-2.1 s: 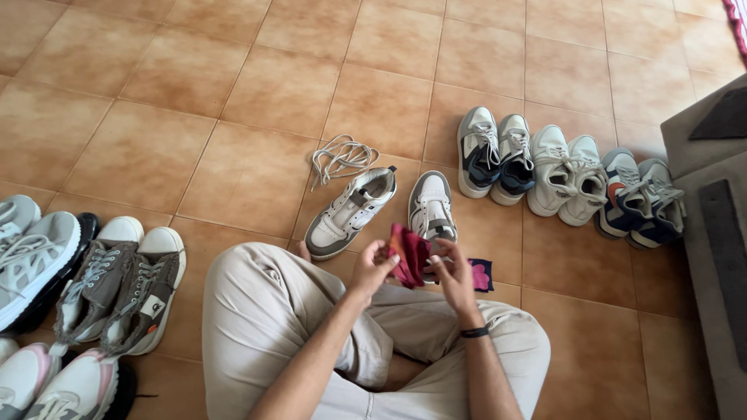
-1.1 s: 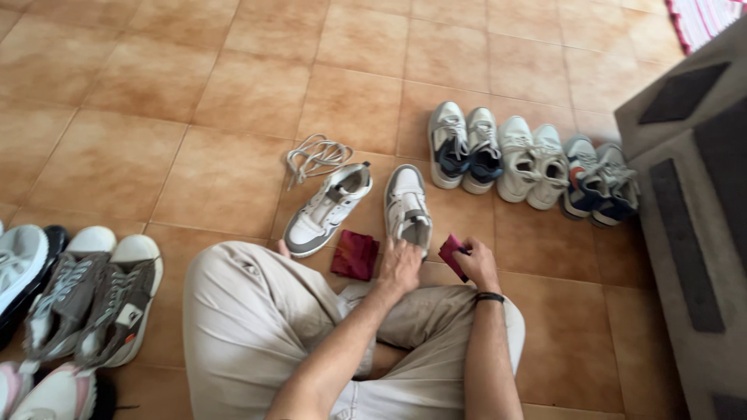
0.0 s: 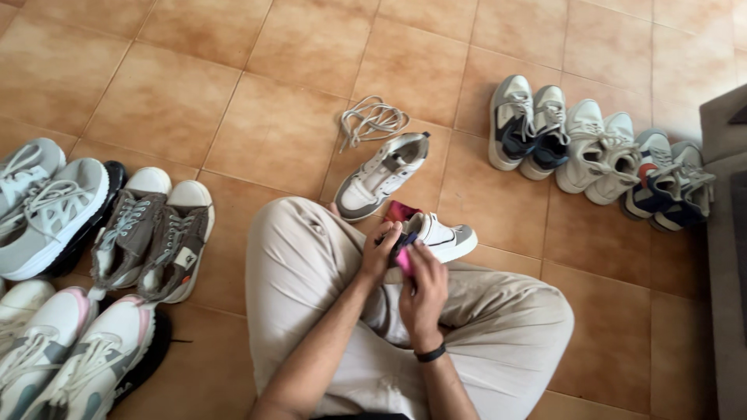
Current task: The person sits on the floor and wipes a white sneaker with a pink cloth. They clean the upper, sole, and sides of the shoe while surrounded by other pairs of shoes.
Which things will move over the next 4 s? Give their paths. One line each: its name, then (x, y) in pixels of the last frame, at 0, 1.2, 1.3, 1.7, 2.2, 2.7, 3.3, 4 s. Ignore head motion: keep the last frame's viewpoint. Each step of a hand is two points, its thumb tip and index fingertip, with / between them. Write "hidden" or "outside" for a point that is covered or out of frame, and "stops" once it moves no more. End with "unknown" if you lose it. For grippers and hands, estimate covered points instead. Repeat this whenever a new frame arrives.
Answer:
white and grey sneaker: (434, 239) (416, 229) (417, 228) (415, 227) (424, 229) (425, 227) (414, 232) (425, 226)
pink and navy cloth: (404, 253) (407, 251) (395, 256) (394, 252) (390, 252) (398, 239) (435, 222) (384, 242)
left hand: (399, 226)/(397, 241) (381, 219)/(388, 228) (383, 219)/(388, 231) (384, 220)/(389, 234) (388, 223)/(391, 238) (388, 223)/(385, 241) (381, 223)/(387, 231) (379, 224)/(385, 233)
right hand: (412, 275)/(409, 253) (410, 265)/(407, 253) (412, 265)/(402, 262) (405, 256)/(403, 240) (382, 256)/(388, 250) (385, 254)/(390, 253) (437, 228)/(438, 234) (386, 252)/(388, 250)

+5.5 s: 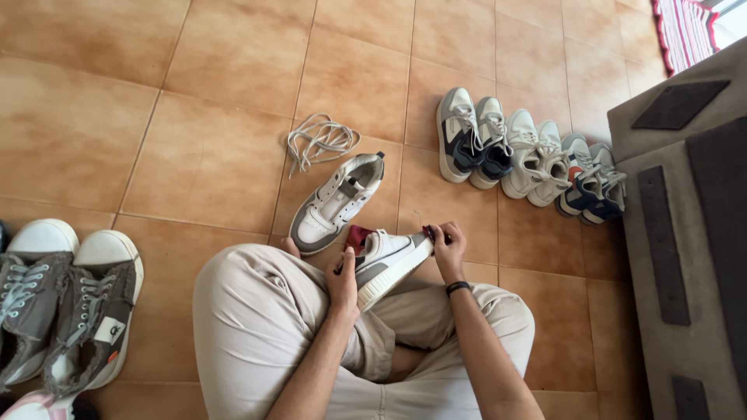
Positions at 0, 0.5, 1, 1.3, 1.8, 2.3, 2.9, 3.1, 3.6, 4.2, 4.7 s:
white and grey sneaker: (390, 261) (397, 271) (427, 265) (435, 254) (427, 266) (420, 265) (420, 273) (413, 265) (400, 254) stops
pink and navy cloth: (434, 234) (439, 235) (508, 252) (499, 254) (471, 260) (457, 261) (441, 270) (437, 259) (410, 275) (433, 255) (436, 262)
left hand: (348, 247)/(352, 265) (366, 260)/(360, 280) (366, 248)/(369, 261) (402, 227)/(401, 227) (466, 301)/(460, 236) (453, 285)/(449, 250) (427, 306)/(436, 251) (428, 281)/(428, 243) (391, 241)/(402, 240) (379, 241)/(387, 241) (364, 235)/(375, 238)
right hand: (434, 224)/(434, 231) (447, 230)/(434, 227) (519, 244)/(505, 235) (503, 246)/(514, 233) (480, 249)/(474, 232) (458, 237)/(451, 236) (433, 262)/(429, 247) (435, 245)/(425, 230) (421, 251)/(412, 233) (438, 253)/(426, 233) (441, 257)/(431, 237)

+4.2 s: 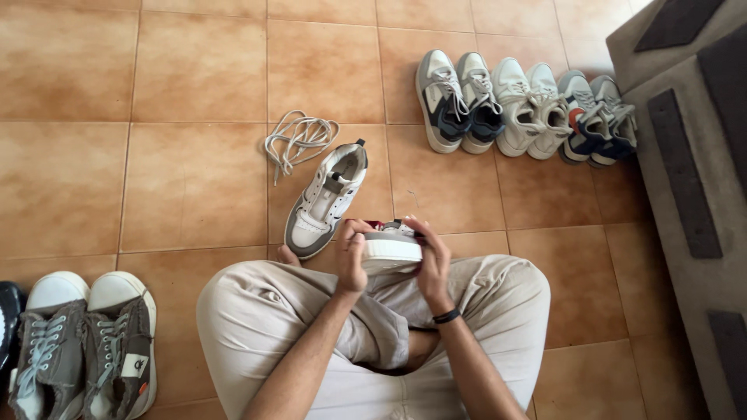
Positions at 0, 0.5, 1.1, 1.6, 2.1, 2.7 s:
white and grey sneaker: (390, 247) (389, 247) (374, 246) (381, 247) (374, 242) (380, 243)
pink and navy cloth: (419, 241) (425, 248) (412, 262) (421, 245) (421, 242) (428, 241)
left hand: (359, 238)/(369, 236) (346, 233)/(358, 234) (350, 218)/(345, 219) (373, 241)/(345, 212) (355, 226)/(336, 228) (359, 228)/(341, 229)
right hand: (423, 239)/(407, 221) (430, 242)/(416, 222) (420, 253)/(410, 230) (421, 242)/(424, 240) (427, 235)/(428, 239) (434, 232)/(435, 238)

